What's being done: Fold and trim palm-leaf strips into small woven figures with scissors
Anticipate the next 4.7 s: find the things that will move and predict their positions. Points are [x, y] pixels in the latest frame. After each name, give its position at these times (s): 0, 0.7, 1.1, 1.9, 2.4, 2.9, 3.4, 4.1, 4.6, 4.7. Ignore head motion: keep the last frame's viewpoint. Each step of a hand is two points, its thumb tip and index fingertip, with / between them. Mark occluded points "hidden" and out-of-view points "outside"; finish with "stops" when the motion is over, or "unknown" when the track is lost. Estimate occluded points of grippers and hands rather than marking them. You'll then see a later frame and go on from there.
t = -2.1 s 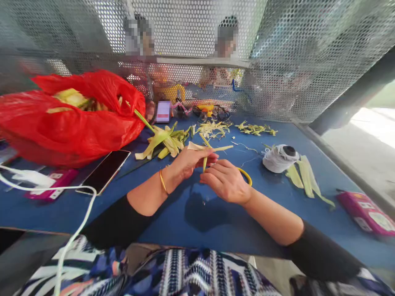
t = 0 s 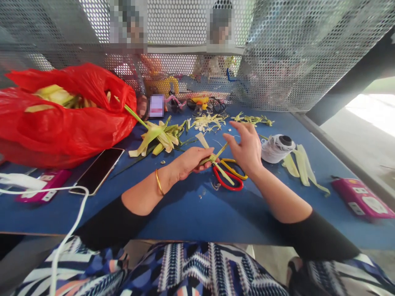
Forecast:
woven palm-leaf strip figure: [213, 159] [213, 151] [205, 139] [206, 133] [211, 139] [204, 141] [202, 141] [217, 142] [211, 152] [213, 157]
left hand: [219, 151]/[218, 165] [214, 149]/[218, 154] [210, 141]/[208, 140] [205, 152]/[209, 133] [204, 151]/[214, 137] [213, 143]/[209, 145] [206, 140]/[207, 143] [203, 145]/[211, 140] [219, 154]/[215, 155] [222, 158]/[216, 161]
right hand: [222, 135]/[223, 132] [222, 138]/[218, 140] [205, 153]/[211, 164] [213, 146]/[213, 155] [218, 142]/[215, 148] [211, 148]/[214, 155] [212, 147]/[214, 155] [229, 127]/[228, 137] [214, 138]/[218, 147] [212, 141]/[218, 148]

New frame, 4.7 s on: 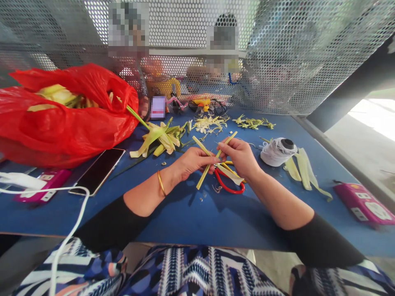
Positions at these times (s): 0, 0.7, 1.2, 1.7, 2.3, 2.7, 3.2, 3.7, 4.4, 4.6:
woven palm-leaf strip figure: [214, 159] [217, 163] [214, 164] [208, 150] [209, 149] [206, 145] [213, 149] [208, 147] stops
left hand: [223, 161]/[218, 163] [217, 154]/[216, 154] [219, 162]/[211, 174] [208, 146]/[209, 154] [210, 150]/[216, 147] [214, 146]/[212, 146] [217, 150]/[216, 147] [212, 150]/[211, 149] [209, 146]/[206, 147] [210, 149]/[207, 146]
right hand: [214, 143]/[219, 150] [217, 142]/[221, 151] [214, 150]/[217, 155] [215, 151]/[213, 157] [213, 152]/[212, 157] [209, 155]/[204, 157] [221, 148]/[221, 154] [219, 146]/[219, 147] [213, 153]/[210, 157] [211, 156]/[205, 161]

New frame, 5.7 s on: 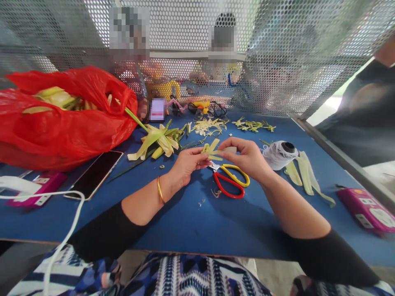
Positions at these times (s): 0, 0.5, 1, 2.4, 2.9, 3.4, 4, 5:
woven palm-leaf strip figure: [209, 152] [213, 153] [212, 156] [211, 155] [210, 155] [218, 166] [221, 175] [214, 163]
left hand: [213, 155]/[211, 152] [217, 157]/[211, 155] [222, 157]/[213, 156] [219, 158]/[212, 156] [212, 160]/[212, 156] [213, 168]/[219, 169] [229, 173]/[217, 183] [217, 165]/[217, 169]
right hand: [217, 153]/[219, 153] [217, 146]/[219, 150] [215, 152]/[216, 155] [215, 153]/[214, 157] [215, 154]/[219, 148] [216, 155]/[218, 159] [216, 152]/[218, 156] [206, 177]/[198, 173]

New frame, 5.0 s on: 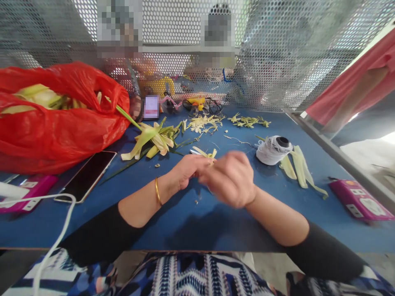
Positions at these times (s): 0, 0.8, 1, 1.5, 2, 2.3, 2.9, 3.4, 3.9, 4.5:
woven palm-leaf strip figure: [210, 159] [205, 150] [204, 149] [202, 150] [207, 154] [207, 160] [210, 164] [213, 169] [206, 155] [205, 144]
left hand: [213, 161]/[213, 165] [215, 150]/[208, 155] [213, 147]/[207, 152] [207, 145]/[205, 151] [210, 153]/[209, 156] [211, 154]/[206, 161] [216, 166]/[209, 171] [222, 171]/[217, 179] [209, 143]/[210, 162] [210, 147]/[211, 147]
right hand: [201, 174]/[193, 170] [199, 166]/[200, 171] [195, 173]/[197, 175] [206, 153]/[209, 161] [207, 144]/[214, 154] [205, 148]/[213, 154] [211, 148]/[212, 151] [207, 152]/[214, 158] [215, 135]/[216, 144] [221, 138]/[223, 144]

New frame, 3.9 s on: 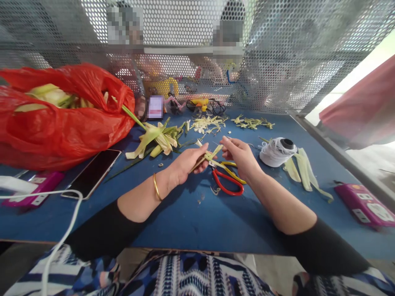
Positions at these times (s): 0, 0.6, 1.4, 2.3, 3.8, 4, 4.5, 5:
woven palm-leaf strip figure: [210, 156] [209, 144] [204, 141] [207, 149] [214, 167] [211, 158] [214, 162] [203, 142]
left hand: [212, 144]/[213, 162] [214, 148]/[214, 148] [207, 146]/[207, 143] [210, 142]/[207, 153] [222, 164]/[219, 174] [211, 149]/[218, 164] [218, 162]/[215, 169] [207, 146]/[210, 142]
right hand: [218, 136]/[219, 145] [225, 139]/[227, 146] [214, 148]/[214, 153] [215, 138]/[215, 159] [214, 148]/[216, 154] [221, 135]/[223, 144] [212, 145]/[218, 153] [204, 158]/[207, 167]

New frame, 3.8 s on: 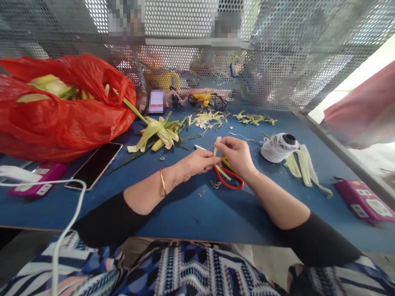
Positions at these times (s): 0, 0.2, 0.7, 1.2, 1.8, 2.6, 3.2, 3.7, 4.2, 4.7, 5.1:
woven palm-leaf strip figure: [215, 161] [213, 153] [216, 157] [205, 137] [205, 140] [207, 144] [214, 151] [215, 160] [216, 164] [213, 154] [209, 145]
left hand: [224, 159]/[221, 168] [213, 144]/[219, 158] [220, 157]/[217, 163] [208, 140]/[212, 136] [210, 144]/[211, 141] [210, 144]/[211, 148] [221, 148]/[212, 155] [221, 162]/[219, 167] [226, 167]/[216, 173] [218, 149]/[217, 158] [212, 136]/[216, 148]
right hand: [215, 142]/[218, 149] [223, 129]/[225, 139] [214, 139]/[220, 148] [205, 152]/[208, 161] [205, 157]/[212, 168] [211, 152]/[217, 164] [213, 140]/[219, 147] [212, 145]/[212, 143] [211, 149]/[215, 155] [215, 139]/[222, 149] [217, 134]/[218, 145]

